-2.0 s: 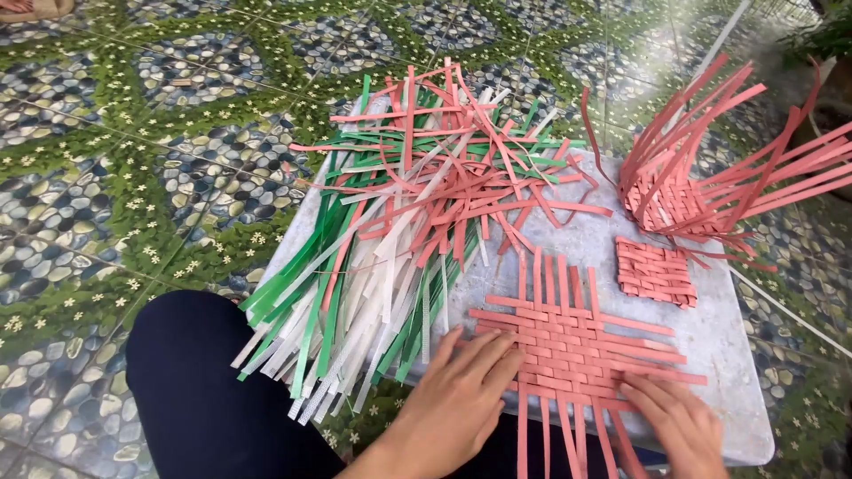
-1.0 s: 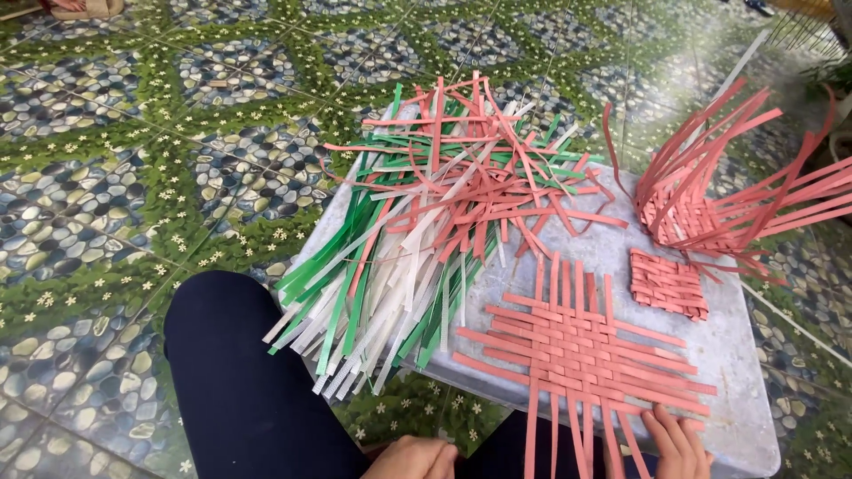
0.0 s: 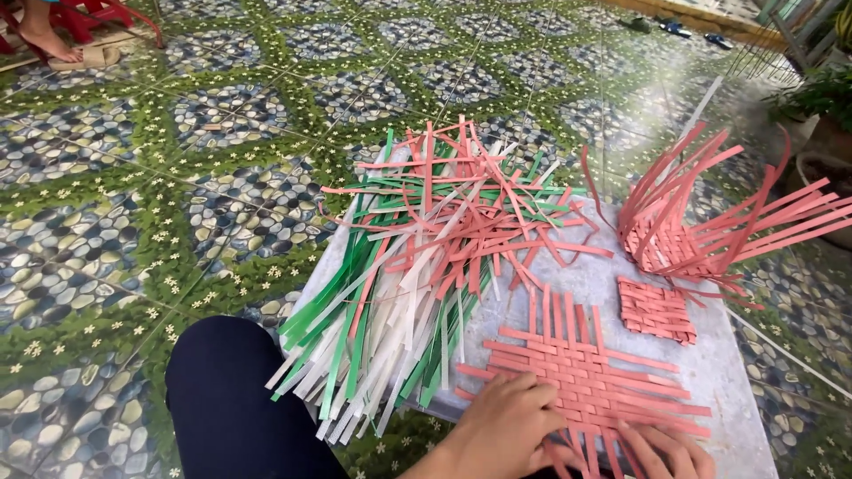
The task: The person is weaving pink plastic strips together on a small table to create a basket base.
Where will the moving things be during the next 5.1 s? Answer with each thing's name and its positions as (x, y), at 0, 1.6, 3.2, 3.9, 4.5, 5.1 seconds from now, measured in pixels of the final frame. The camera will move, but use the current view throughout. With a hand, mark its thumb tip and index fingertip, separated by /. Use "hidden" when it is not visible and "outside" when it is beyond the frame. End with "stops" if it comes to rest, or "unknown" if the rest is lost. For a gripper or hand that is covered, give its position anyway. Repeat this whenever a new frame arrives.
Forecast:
pink woven basket base with loose strip ends: (572, 381) (572, 389) (569, 366) (570, 352) (567, 376) (572, 382)
left hand: (569, 460)/(556, 431) (514, 458)/(555, 434) (565, 397)/(573, 372) (569, 375)/(570, 391) (580, 391)/(573, 389) (570, 412)/(573, 397)
right hand: (628, 448)/(623, 421) outside/(641, 434) (611, 471)/(613, 465) (597, 438)/(594, 434) outside/(575, 465) (587, 478)/(581, 465)

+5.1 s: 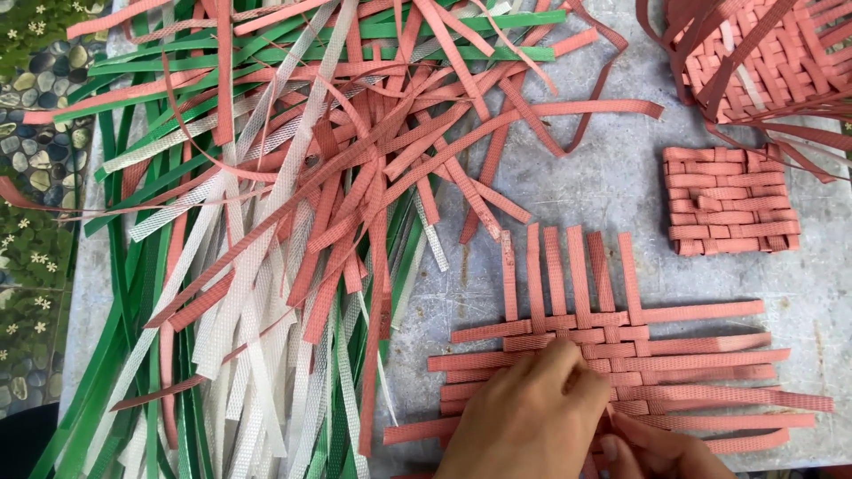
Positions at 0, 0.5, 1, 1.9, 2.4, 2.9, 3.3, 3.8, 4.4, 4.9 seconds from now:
left hand: (580, 425)/(583, 396) (605, 395)/(597, 405) (598, 399)/(592, 418) (587, 395)/(582, 415) (587, 401)/(572, 411) (581, 403)/(587, 409) (565, 408)/(578, 419) (574, 414)/(584, 423) (563, 418)/(583, 409) (578, 422)/(597, 383)
right hand: (600, 439)/(591, 410) (616, 446)/(616, 442) (631, 469)/(602, 467) (633, 444)/(601, 435) (632, 430)/(601, 428) (628, 418)/(613, 435) (625, 459)/(623, 446) (615, 447)/(614, 440) (637, 467)/(629, 439) (627, 454)/(630, 474)

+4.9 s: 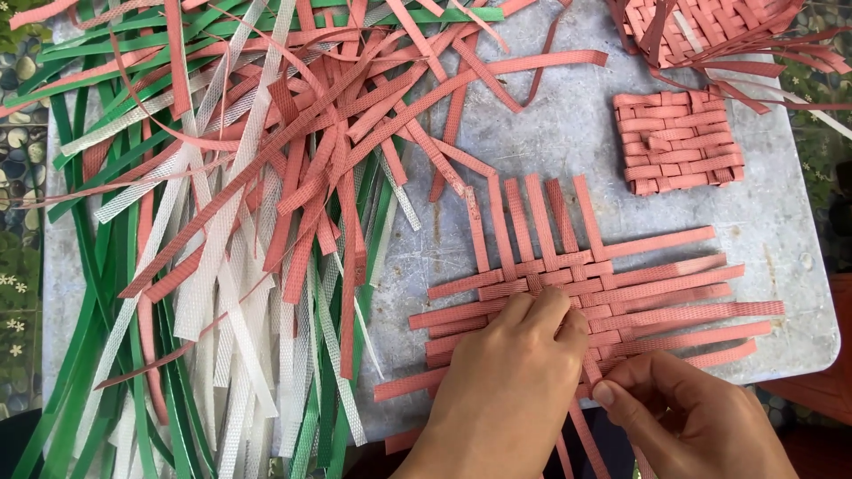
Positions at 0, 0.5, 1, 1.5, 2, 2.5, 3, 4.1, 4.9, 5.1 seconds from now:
left hand: (554, 359)/(569, 322) (535, 376)/(564, 341) (551, 359)/(572, 315) (563, 349)/(563, 313) (539, 368)/(578, 327) (615, 389)/(583, 323) (597, 373)/(579, 301) (557, 387)/(548, 390) (579, 402)/(547, 374) (551, 391)/(546, 375)
right hand: (604, 390)/(608, 408) (609, 388)/(611, 380) (599, 388)/(621, 401) (601, 395)/(612, 400) (683, 379)/(690, 410) (671, 460)/(660, 384) (662, 444)/(655, 396) (611, 442)/(594, 429) (588, 454)/(568, 410) (607, 465)/(551, 431)

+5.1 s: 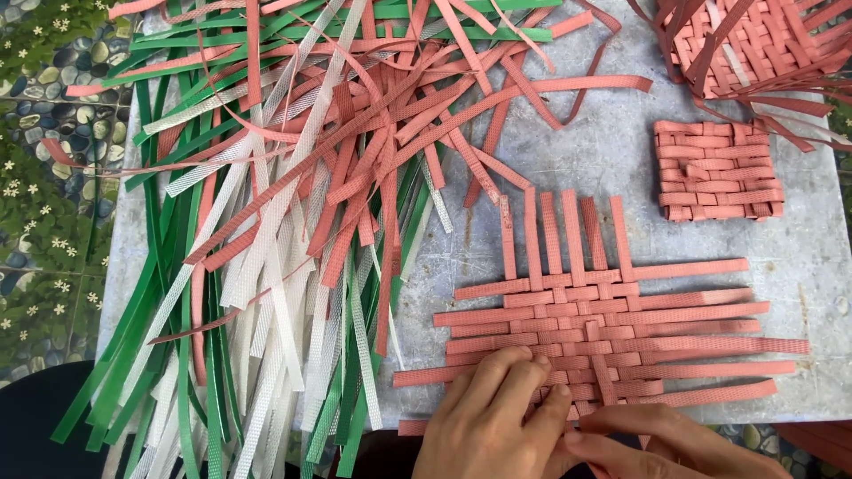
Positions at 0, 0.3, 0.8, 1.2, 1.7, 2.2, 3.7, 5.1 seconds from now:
left hand: (566, 406)/(562, 390) (545, 436)/(557, 384) (528, 388)/(539, 354) (530, 395)/(535, 357) (523, 391)/(534, 360) (530, 386)/(532, 364) (530, 393)/(533, 364) (527, 398)/(535, 364)
right hand: outside/(562, 446) (570, 469)/(569, 460) (603, 431)/(587, 408) (595, 392)/(572, 360) (584, 387)/(563, 364) (569, 381)/(554, 360) (560, 409)/(570, 401) (570, 408)/(566, 428)

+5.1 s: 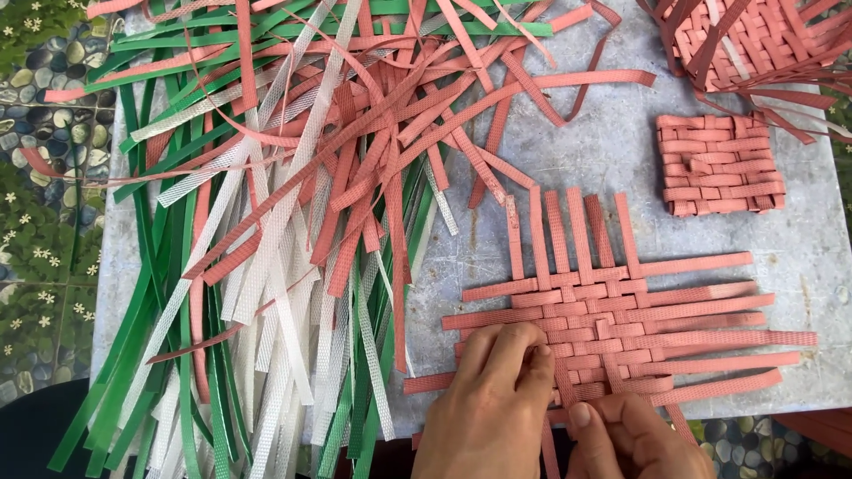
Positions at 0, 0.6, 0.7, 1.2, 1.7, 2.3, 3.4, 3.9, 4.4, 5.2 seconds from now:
left hand: (537, 398)/(544, 363) (541, 386)/(544, 359) (541, 388)/(545, 359) (546, 386)/(549, 358) (545, 387)/(547, 360) (548, 383)/(548, 368) (543, 397)/(546, 359) (553, 377)/(549, 362) stops
right hand: (579, 406)/(576, 425) (583, 407)/(570, 424) (581, 406)/(570, 423) (582, 391)/(575, 418) (575, 383)/(579, 433) (568, 379)/(581, 424) (566, 377)/(561, 400) (563, 367)/(573, 398) (569, 377)/(574, 384) (572, 406)/(585, 425)

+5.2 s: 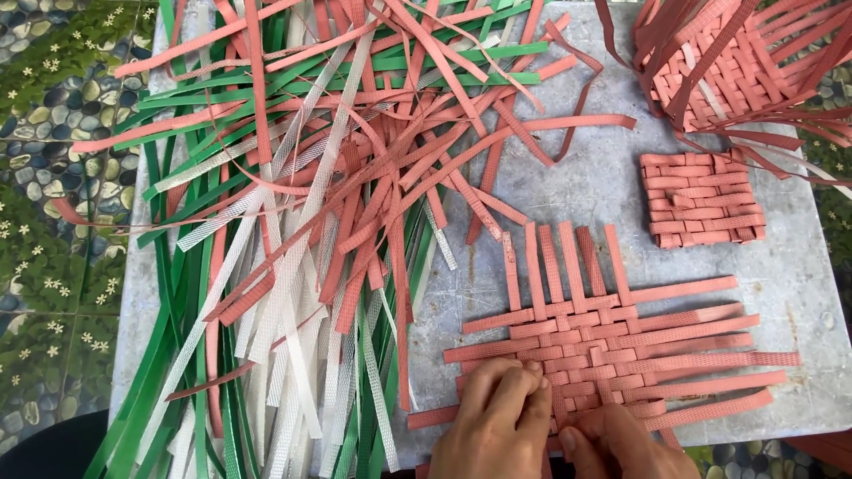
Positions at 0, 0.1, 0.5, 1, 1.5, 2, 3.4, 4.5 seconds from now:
left hand: (544, 397)/(541, 402) (543, 398)/(542, 397) (537, 409)/(549, 365) (551, 410)/(544, 359) (563, 405)/(548, 359) (570, 397)/(544, 356) (554, 393)/(551, 361) (523, 427)/(546, 369)
right hand: (572, 428)/(585, 447) (572, 428)/(584, 449) (569, 433)/(586, 460) (565, 427)/(574, 453) (566, 428)/(577, 453) (564, 429)/(581, 456) (559, 429)/(578, 455) (580, 449)/(590, 473)

